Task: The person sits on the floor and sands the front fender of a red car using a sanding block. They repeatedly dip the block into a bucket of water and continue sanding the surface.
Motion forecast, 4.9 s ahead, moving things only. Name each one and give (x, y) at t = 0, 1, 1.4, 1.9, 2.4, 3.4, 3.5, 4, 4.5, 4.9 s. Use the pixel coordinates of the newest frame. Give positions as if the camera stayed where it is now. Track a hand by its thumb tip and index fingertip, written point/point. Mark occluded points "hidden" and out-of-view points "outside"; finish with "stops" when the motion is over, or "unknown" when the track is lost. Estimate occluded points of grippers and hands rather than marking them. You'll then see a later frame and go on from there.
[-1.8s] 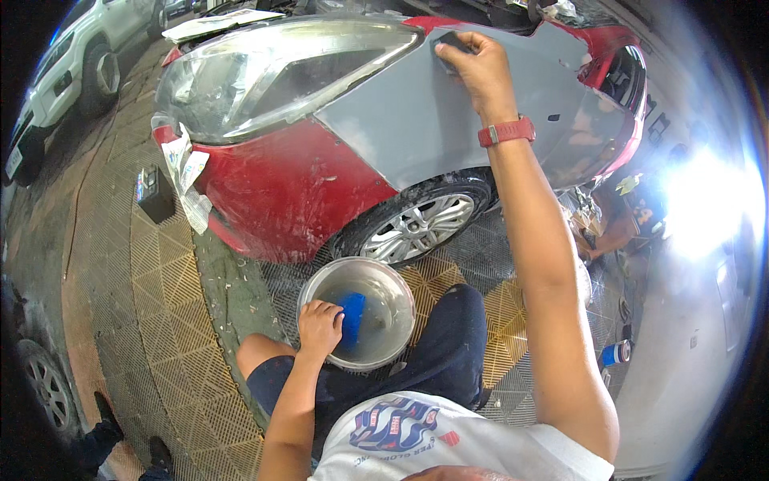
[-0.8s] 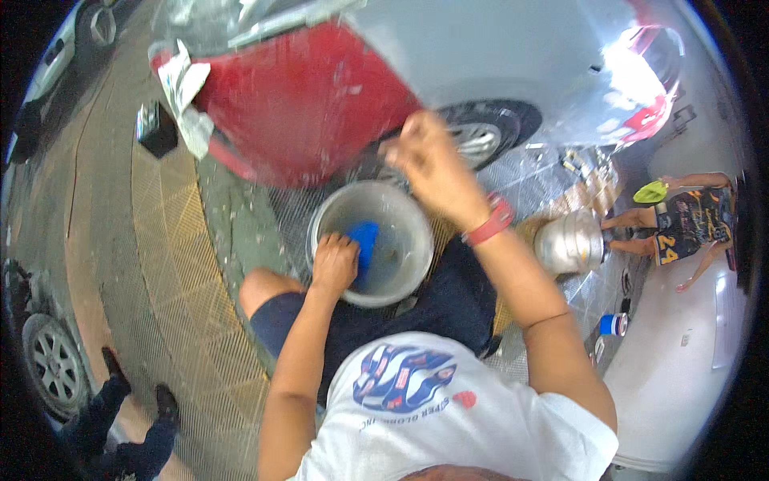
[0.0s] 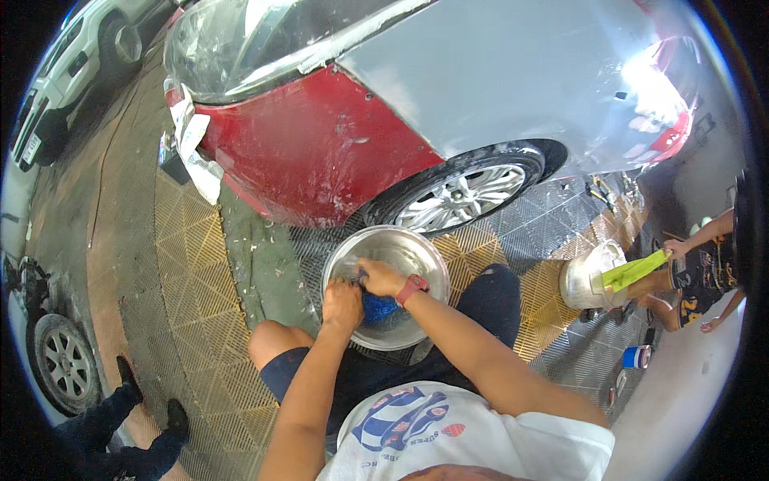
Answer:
blue cloth: (379, 309) (399, 298) (400, 298) (404, 296) (398, 297) (388, 296) (398, 293) (399, 295) (391, 293) (370, 291)
dark sandpaper pad: (357, 273) (557, 1) outside (495, 82) (412, 53) (443, 110) (569, 84) (583, 93) (471, 255) (442, 268)
left hand: (356, 300)/(352, 296) (371, 288)/(372, 283) (372, 288)/(371, 283) (374, 286)/(373, 282) (370, 290)/(368, 286) (363, 293)/(360, 285) (373, 287)/(370, 279) (374, 292)/(373, 279) (362, 297)/(359, 291) (368, 303)/(366, 293)
right hand: (360, 278)/(360, 274) (508, 24)/outside (495, 14)/outside (483, 132)/(456, 88) (412, 111)/(370, 67) (429, 153)/(416, 105) (531, 95)/(555, 62) (562, 86)/(596, 73) (468, 262)/(472, 249) (431, 284)/(441, 266)

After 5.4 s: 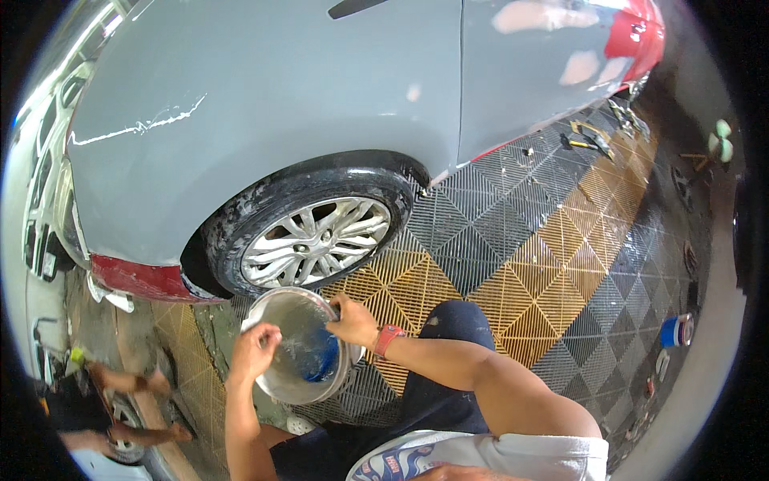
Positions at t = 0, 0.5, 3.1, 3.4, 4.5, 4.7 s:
white plastic bucket: (296, 345) (366, 311) (373, 304) (376, 300) (371, 303) (370, 304)
dark sandpaper pad: (335, 308) (399, 253) (404, 244) (407, 240) (378, 278) (380, 280)
left hand: (279, 338)/(277, 333) (299, 48)/outside unknown
right hand: (327, 324)/(334, 305) (393, 261)/(394, 252) (405, 258)/(408, 236) (409, 254)/(411, 230) (386, 282)/(384, 274) (384, 307)/(387, 298)

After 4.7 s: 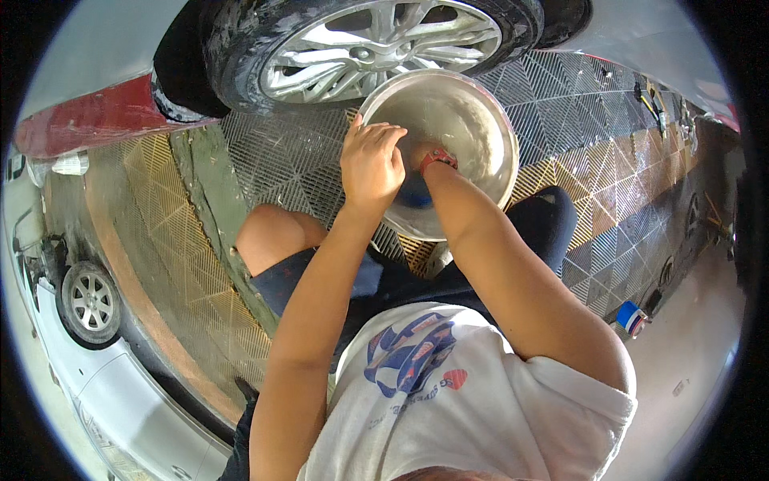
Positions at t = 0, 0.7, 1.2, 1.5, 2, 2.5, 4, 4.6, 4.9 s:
blue cloth: (412, 190) (431, 167) (445, 158) (451, 165) (457, 176) (416, 143) (413, 193) stops
dark sandpaper pad: (428, 119) (463, 143) (492, 163) (490, 173) (476, 176) (468, 141) (465, 156) hidden hidden
dark sandpaper pad with yellow backing: hidden (436, 120) (407, 107) (401, 106) (408, 106) (436, 108) (408, 124) (414, 127) (407, 141)
left hand: (388, 144)/(401, 130) (404, 142)/(417, 110) (402, 129)/(393, 113) (405, 129)/(385, 111) (409, 134)/(396, 96) (425, 157)/(407, 136) (403, 127)/(392, 114) (403, 128)/(390, 114) (391, 131)/(379, 117)
right hand: (414, 148)/(417, 139) (447, 157)/(451, 137) (478, 155)/(487, 142) (478, 173)/(485, 162) (473, 164)/(475, 143) (465, 134)/(461, 96) (455, 130)/(462, 107) (425, 117)/(436, 99) (411, 129)/(411, 108)

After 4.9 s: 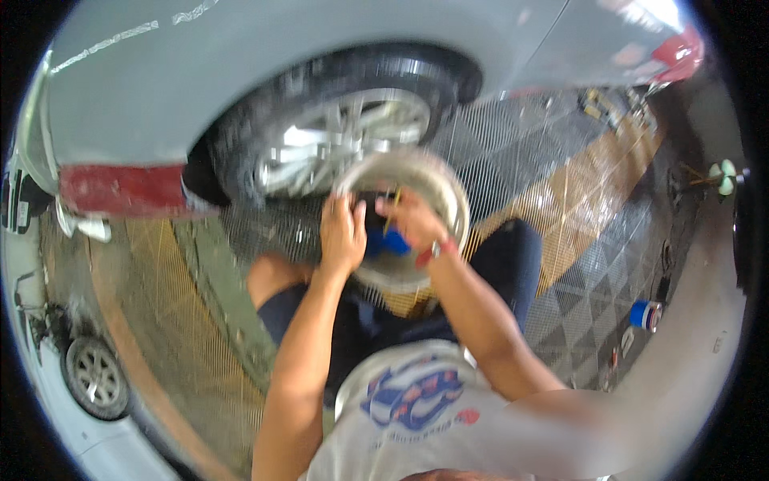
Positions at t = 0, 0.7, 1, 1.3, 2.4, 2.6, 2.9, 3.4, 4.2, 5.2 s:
dark sandpaper pad with yellow backing: (379, 210) (374, 202) (372, 199) (408, 214) outside outside outside outside outside outside
left hand: (364, 204)/(353, 194) (373, 212)/(374, 208) (367, 220)/(362, 203) (375, 212)/(371, 203) (375, 216)/(375, 212) (376, 216)/(376, 211) (373, 216)/(376, 212) (375, 215)/(376, 213) (382, 211)/(378, 217) (383, 212)/(378, 221)
right hand: (379, 200)/(378, 184) (397, 211)/(400, 204) (385, 201)/(372, 176) (410, 205)/(399, 190) outside outside outside outside unknown

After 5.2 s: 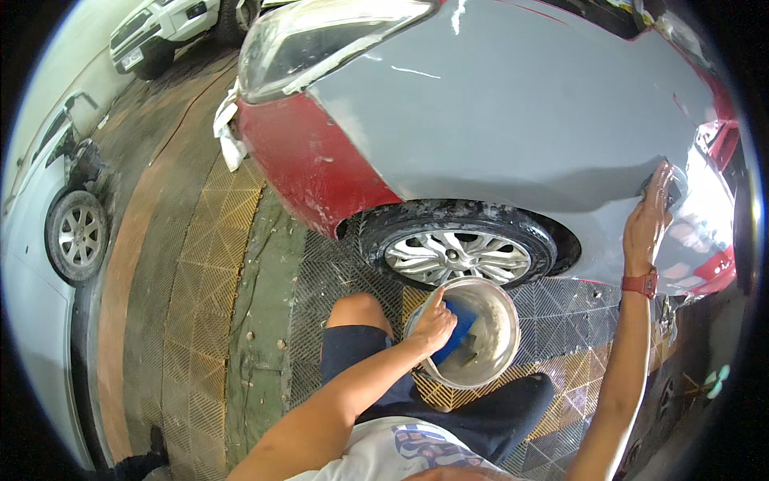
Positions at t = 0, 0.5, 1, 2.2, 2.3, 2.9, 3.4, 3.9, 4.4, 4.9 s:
dark sandpaper pad with yellow backing: (661, 189) (685, 200) (671, 202) (676, 221) (680, 212) (684, 188) (661, 187) (673, 207) (660, 189) (660, 189)
right hand: (668, 204)/(679, 168) (670, 201)/(691, 172) (651, 214)/(674, 182) (680, 219)/(682, 208) (678, 202)/(679, 195) (670, 183)/(677, 187) (666, 183)/(671, 190) (660, 180)/(662, 190) (648, 172)/(650, 179) (647, 174)/(646, 183)

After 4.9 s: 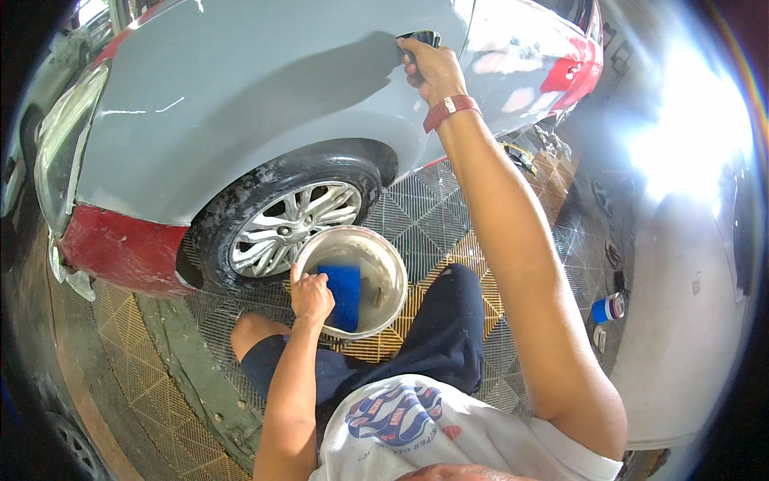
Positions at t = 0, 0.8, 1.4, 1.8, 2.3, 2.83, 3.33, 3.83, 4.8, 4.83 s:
blue cloth: (341, 293) (341, 293) (341, 293) (341, 293) (341, 293) (341, 293) (341, 293) (331, 296) (331, 268) (332, 268)
dark sandpaper pad with yellow backing: (419, 46) (420, 38) (429, 59) (447, 60) (424, 38) (367, 191) hidden hidden (380, 283) (379, 283)
right hand: (396, 43)/(401, 51) (415, 63)/(403, 24) (421, 78)/(429, 38) (428, 84)/(429, 46) (428, 53)/(428, 15) (372, 218)/(359, 187) (335, 269)/(330, 264) (323, 274)/(329, 276) (350, 254)/(355, 265) (350, 252)/(355, 264)

